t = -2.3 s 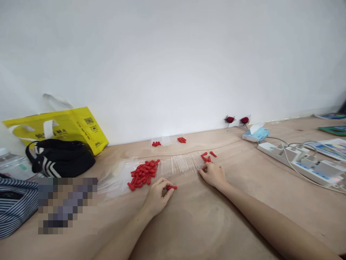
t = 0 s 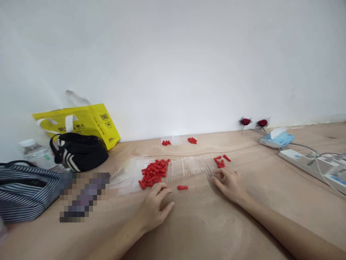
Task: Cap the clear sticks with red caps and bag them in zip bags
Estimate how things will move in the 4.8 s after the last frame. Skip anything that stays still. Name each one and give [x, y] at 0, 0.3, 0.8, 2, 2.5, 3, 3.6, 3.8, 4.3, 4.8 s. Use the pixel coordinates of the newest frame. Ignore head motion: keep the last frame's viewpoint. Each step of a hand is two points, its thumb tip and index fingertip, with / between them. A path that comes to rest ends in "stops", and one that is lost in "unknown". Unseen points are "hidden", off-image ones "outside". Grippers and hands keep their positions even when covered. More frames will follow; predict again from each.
red cap: [183, 188] [183, 185] [190, 184] [187, 180] [188, 183] [193, 189] [193, 189] [194, 191] [191, 190] [217, 147]
clear stick: hidden hidden hidden [198, 179] [199, 183] [202, 187] [201, 187] [201, 189] [200, 189] [225, 156]
left hand: [169, 202]/[172, 195] [187, 185]/[188, 186] [192, 186]/[193, 188] [189, 181]/[192, 180] [190, 183]/[192, 183] [195, 188]/[196, 191] [195, 189]/[197, 192] [196, 190]/[197, 193] [193, 189]/[193, 193] [190, 189]/[191, 180]
right hand: [216, 177]/[216, 176] [214, 165]/[215, 167] [211, 165]/[211, 167] [208, 184]/[198, 180] [205, 187]/[198, 186] [206, 186]/[202, 188] [204, 185]/[202, 190] [203, 185]/[202, 191] [203, 189]/[201, 189] [225, 161]/[223, 161]

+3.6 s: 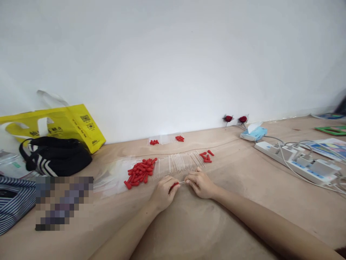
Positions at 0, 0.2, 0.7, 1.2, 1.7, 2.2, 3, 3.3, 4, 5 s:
red cap: [175, 185] [175, 186] [172, 186] [198, 145] [212, 151] [209, 152] stops
red cap: [210, 153] [210, 153] [210, 153] [210, 153] [210, 153] [210, 153] [210, 153] [192, 163] [177, 183] [173, 177]
clear stick: [183, 183] [183, 184] [182, 185] [206, 152] [218, 158] hidden hidden hidden [216, 161] [216, 161]
clear stick: hidden hidden hidden hidden hidden hidden hidden hidden [194, 161] [183, 172]
left hand: [179, 185]/[181, 188] [180, 185]/[181, 188] [177, 185]/[177, 189] [175, 185]/[175, 177] [175, 186]/[177, 185] [176, 186]/[177, 185] [175, 187]/[177, 186] [176, 186]/[178, 176] [175, 185]/[177, 184] [174, 179]/[178, 178]
right hand: [187, 181]/[186, 185] [187, 181]/[186, 186] [187, 185]/[185, 185] [207, 157]/[206, 157] [217, 157]/[217, 159] [214, 158]/[214, 158] [211, 154]/[212, 156] [197, 164]/[197, 166] [195, 161]/[197, 162] [192, 176]/[186, 174]

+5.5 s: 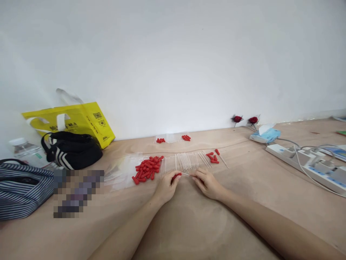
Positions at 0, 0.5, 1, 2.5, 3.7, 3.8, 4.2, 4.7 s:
red cap: [177, 176] [179, 181] [179, 184] [214, 151] stops
clear stick: [187, 174] [187, 180] [188, 182] [221, 158] [222, 161] stops
clear stick: hidden hidden hidden hidden [194, 168] [183, 173] [172, 170] [179, 177]
left hand: [180, 176]/[183, 176] [182, 182]/[184, 184] [183, 183]/[184, 188] [182, 186]/[185, 184] [181, 175]/[182, 172] [182, 172]/[183, 171] [174, 172]/[176, 170] [177, 179]/[182, 177]
right hand: [194, 179]/[189, 178] [194, 181]/[189, 183] [193, 181]/[190, 184] [219, 157]/[220, 158] [194, 167]/[196, 171] [186, 175]/[188, 179] [210, 159]/[209, 160] [213, 160]/[212, 160]

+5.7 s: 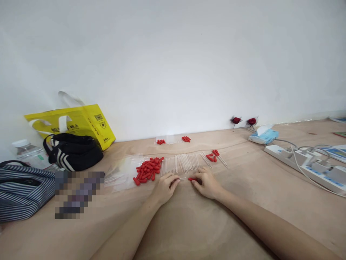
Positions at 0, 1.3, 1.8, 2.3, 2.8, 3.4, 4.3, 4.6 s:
red cap: [192, 178] [194, 182] [194, 184] [191, 169] [216, 148] [215, 151] stops
red cap: [215, 159] [215, 159] [215, 159] [215, 159] [215, 159] [215, 159] [181, 173] [173, 174]
clear stick: [182, 179] [186, 182] [186, 185] [184, 176] [222, 155] [220, 159] [221, 162] [221, 162]
left hand: [179, 181]/[182, 181] [182, 184]/[188, 181] [183, 186]/[190, 184] [184, 179]/[186, 176] [181, 179]/[182, 177] [181, 181]/[183, 180] [183, 174]/[186, 175] [177, 176]/[178, 174]
right hand: [193, 181]/[190, 181] [190, 184]/[189, 186] [190, 186]/[188, 188] [188, 178]/[189, 177] [215, 152]/[215, 152] [217, 154]/[219, 156] [183, 174]/[186, 183] [202, 160]/[203, 160]

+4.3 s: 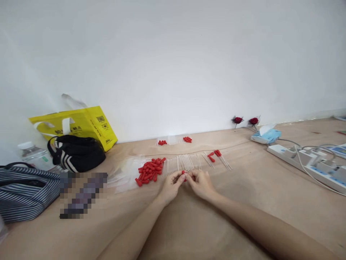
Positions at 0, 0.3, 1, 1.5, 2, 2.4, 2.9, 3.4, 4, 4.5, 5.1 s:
red cap: [183, 173] [175, 175] [179, 177] [179, 179] [179, 179] [178, 178] [179, 182] [181, 185] [182, 184] [215, 154] [214, 152]
clear stick: hidden hidden hidden [204, 162] [196, 172] [188, 176] [189, 182] [189, 183] [190, 183] [221, 161] hidden
left hand: [185, 175]/[188, 175] [179, 176]/[180, 175] [182, 179]/[185, 178] [182, 180]/[185, 180] [182, 181]/[184, 180] [182, 179]/[184, 179] [182, 182]/[184, 184] [184, 185]/[186, 190] [185, 185]/[187, 187] [181, 185]/[183, 182] [181, 185]/[184, 184]
right hand: [185, 175]/[188, 184] [204, 160]/[205, 160] [204, 159]/[209, 159] [205, 160]/[209, 160] [203, 172]/[199, 173] [194, 179]/[191, 181] [195, 182]/[192, 185] [194, 182]/[192, 186] [194, 185]/[191, 186] [222, 160]/[221, 159] [211, 159]/[212, 161]

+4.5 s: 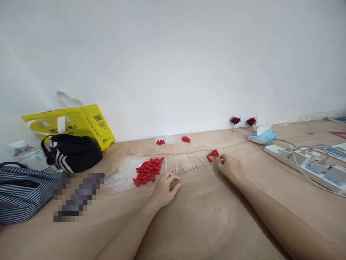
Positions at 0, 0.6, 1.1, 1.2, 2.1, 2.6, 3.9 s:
red cap: [209, 159] hidden hidden hidden [210, 159] [198, 165] [193, 180]
clear stick: hidden hidden [200, 160] [197, 157] [173, 172] [179, 174] [184, 182]
left hand: [179, 185]/[181, 182] [179, 185]/[182, 184] [180, 185]/[181, 184] [180, 182]/[182, 181] [175, 174]/[177, 172] [176, 177]/[180, 176] [180, 184]/[186, 183]
right hand: [220, 160]/[219, 159] [209, 159]/[210, 161] [202, 159]/[206, 165] [199, 160]/[202, 166] [207, 157]/[210, 159] [199, 167]/[197, 166] [189, 183]/[186, 185]

